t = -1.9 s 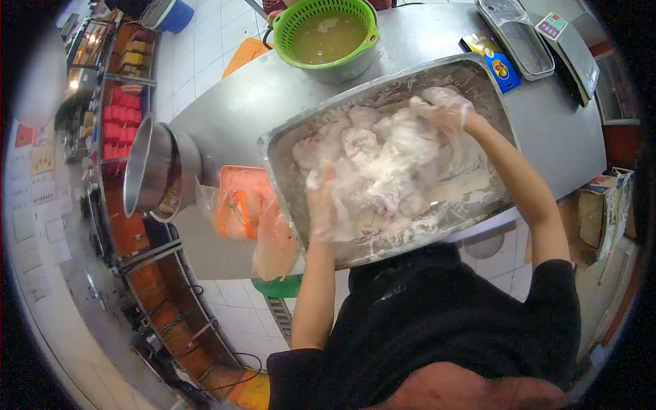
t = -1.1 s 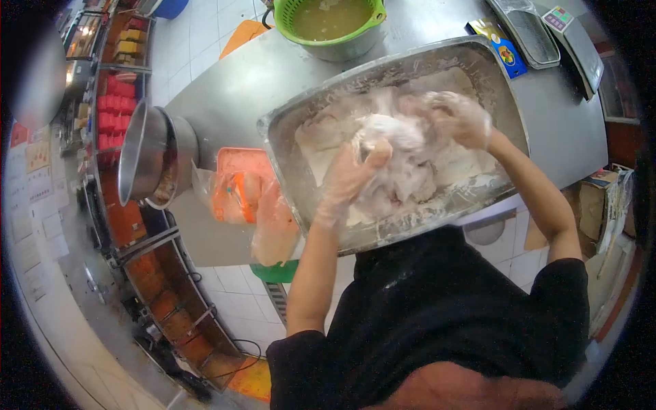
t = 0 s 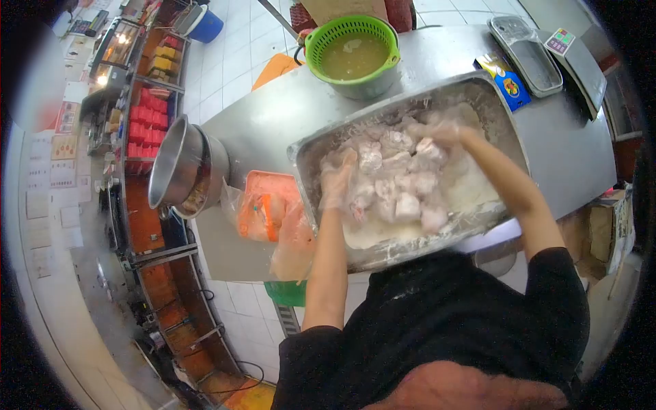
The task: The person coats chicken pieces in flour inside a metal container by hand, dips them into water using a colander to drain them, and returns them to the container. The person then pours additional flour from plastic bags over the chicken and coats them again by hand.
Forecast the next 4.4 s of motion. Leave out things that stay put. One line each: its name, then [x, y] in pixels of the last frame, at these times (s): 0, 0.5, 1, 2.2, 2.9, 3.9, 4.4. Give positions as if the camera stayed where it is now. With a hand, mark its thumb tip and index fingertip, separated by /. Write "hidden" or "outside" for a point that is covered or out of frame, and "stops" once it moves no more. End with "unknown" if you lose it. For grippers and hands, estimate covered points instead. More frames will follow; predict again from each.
pile of floured chicken pieces: [395, 176] [395, 185] [417, 182] [424, 163] [421, 177] [430, 181] [421, 183]
left hand: [354, 157]/[337, 156] [358, 162]/[367, 158] [361, 173]/[342, 173] [353, 159]/[369, 158] [403, 169]/[396, 153] [407, 173]/[405, 161] [399, 190]/[406, 189]
right hand: [413, 132]/[420, 131] [393, 155]/[384, 160] [472, 193]/[460, 177] [431, 125]/[451, 114] [435, 162]/[425, 134] [464, 178]/[452, 160] [421, 219]/[403, 199]

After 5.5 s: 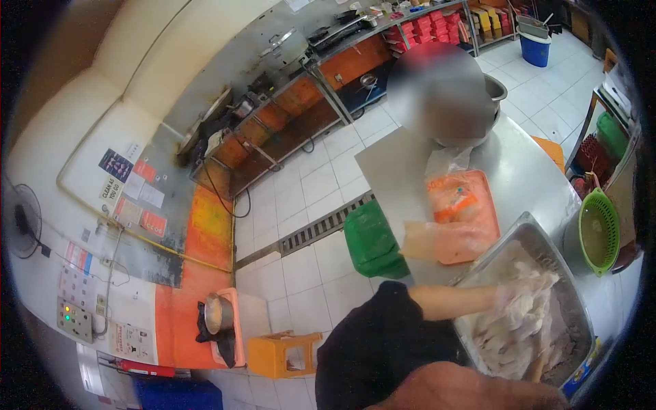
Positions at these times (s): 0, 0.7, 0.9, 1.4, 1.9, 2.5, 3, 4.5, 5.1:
pile of floured chicken pieces: [516, 323] [522, 319] [519, 320] [527, 308] [520, 310] [516, 321] [527, 318] [522, 328] [519, 339]
left hand: [545, 277]/[547, 292] [521, 301]/[516, 309] [530, 306]/[526, 317] [532, 278]/[533, 260] [544, 279]/[545, 285] [507, 303]/[500, 301] [526, 326]/[525, 321] [525, 321]/[531, 313] [530, 320]/[538, 303]
right hand: [545, 284]/[538, 288] [553, 329]/[549, 336] [532, 329]/[532, 327] [552, 322]/[553, 314] [539, 290]/[538, 286] [512, 372]/[521, 358] [491, 335]/[494, 325] [535, 340]/[545, 327] [537, 364]/[547, 357]

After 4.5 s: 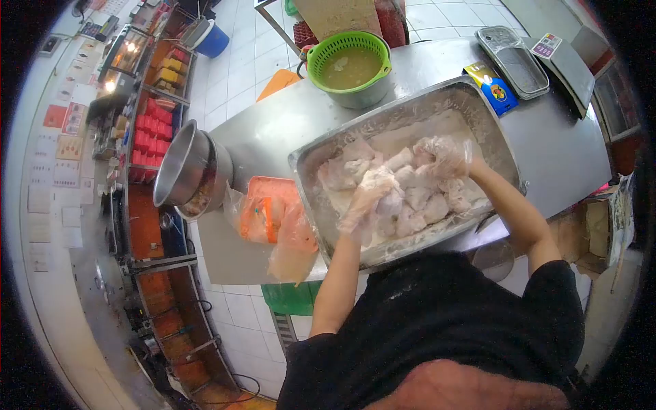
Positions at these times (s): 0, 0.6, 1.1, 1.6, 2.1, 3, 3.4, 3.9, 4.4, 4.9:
pile of floured chicken pieces: [402, 187] [413, 191] [425, 184] [429, 191] [443, 187] [432, 201] [423, 204] [417, 185] [401, 189] [393, 198]
handful of floured chicken: hidden hidden hidden hidden hidden hidden [443, 160] [399, 89] [349, 68] [350, 68]
left hand: [391, 186]/[389, 173] [397, 175]/[383, 161] [396, 194]/[392, 178] [427, 186]/[424, 167] [428, 175]/[418, 155] [427, 204]/[426, 179] [418, 206]/[418, 188] [400, 215]/[403, 203] [358, 163]/[355, 157] [383, 159]/[385, 134]
right hand: [422, 170]/[414, 153] [454, 167]/[450, 153] [472, 163]/[460, 161] [439, 172]/[431, 165] [464, 145]/[460, 141] [436, 174]/[426, 165] [436, 178]/[431, 170] [393, 90]/[392, 90] [344, 77]/[341, 72] [404, 163]/[402, 160]

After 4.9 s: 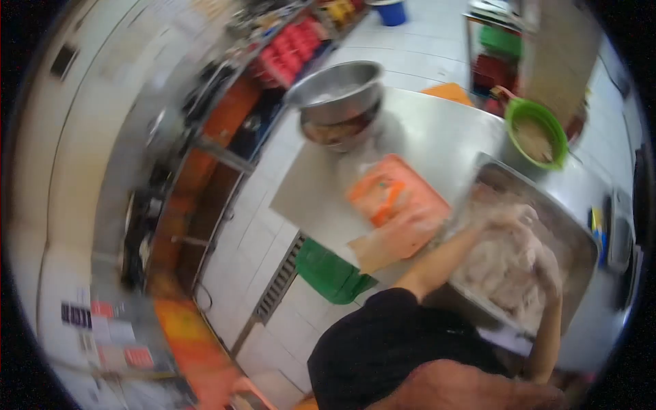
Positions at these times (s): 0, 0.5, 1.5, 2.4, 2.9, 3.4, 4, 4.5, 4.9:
pile of floured chicken pieces: [504, 269] [522, 275] [529, 264] [530, 262] [525, 259] [519, 257] [526, 256] [524, 264] [525, 269]
handful of floured chicken: hidden hidden hidden [552, 265] [543, 256] [556, 209] [533, 137] [534, 143] [534, 143]
left hand: [526, 236]/[534, 217] [534, 201]/[530, 195] [543, 215]/[544, 211] [529, 215]/[531, 216] [546, 227]/[545, 220] [506, 211]/[501, 208] [509, 222]/[504, 224] [532, 236]/[535, 231] [485, 269]/[483, 250]
right hand: [532, 250]/[528, 245] [546, 271]/[548, 258] [553, 257]/[547, 252] [554, 266]/[552, 254] [543, 262]/[545, 251] [562, 205]/[558, 190] [531, 127]/[533, 127] [539, 258]/[540, 240] [544, 277]/[548, 263]

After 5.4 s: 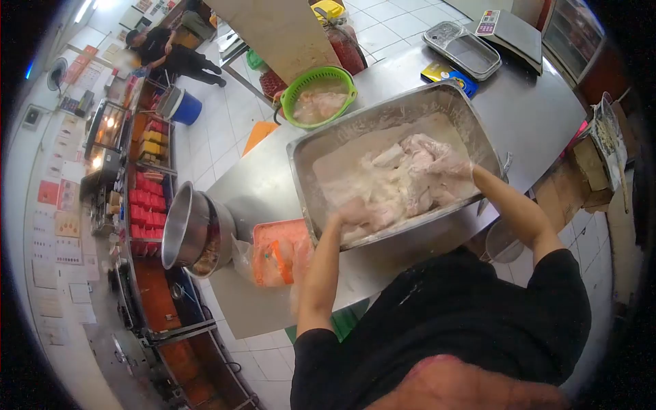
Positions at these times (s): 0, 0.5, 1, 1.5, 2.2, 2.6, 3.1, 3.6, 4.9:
pile of floured chicken pieces: [408, 182] [410, 181] [414, 176] [394, 169] [394, 169] [394, 169] [399, 186] [398, 181] [418, 186]
handful of floured chicken: [422, 156] [417, 158] [408, 156] [311, 101] [313, 104] [317, 101] stops
left hand: [383, 217]/[377, 218] [382, 168]/[387, 167] [346, 148]/[350, 149] [348, 152]/[335, 150] [351, 152]/[338, 150] [360, 162]/[344, 154] [367, 158]/[374, 154] [372, 162]/[371, 158] [359, 169]/[355, 168]
right hand: [423, 173]/[411, 144] [410, 170]/[402, 158] [396, 168]/[393, 156] [304, 99]/[302, 99] [318, 106]/[319, 104] [317, 91]/[308, 92] [381, 168]/[387, 157] [401, 174]/[392, 154] [403, 176]/[393, 170]

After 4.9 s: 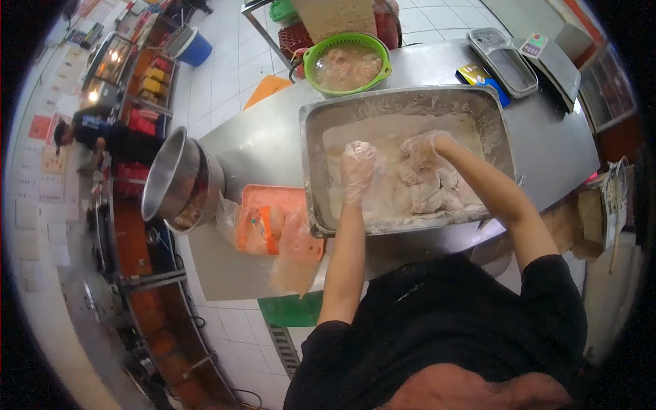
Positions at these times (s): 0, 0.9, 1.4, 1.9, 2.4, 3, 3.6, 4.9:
pile of floured chicken pieces: [430, 184] [435, 187] [436, 171] [436, 171] [436, 171] [436, 171] [436, 171] [438, 178]
handful of floured chicken: [418, 159] [400, 164] [350, 110] [328, 67] [329, 66] [337, 67] [340, 66] [351, 67]
left hand: [375, 151]/[371, 148] [365, 140]/[372, 147] [348, 142]/[339, 140] [352, 139]/[341, 139] [357, 140]/[349, 140] [358, 142]/[347, 139] [363, 144]/[352, 141] [412, 198]/[410, 189]
right hand: [420, 171]/[409, 161] [395, 168]/[398, 157] [348, 95]/[342, 92] [330, 62]/[322, 60] [336, 71]/[336, 70] [337, 69]/[337, 61] [342, 57]/[339, 53] [459, 149]/[465, 147]

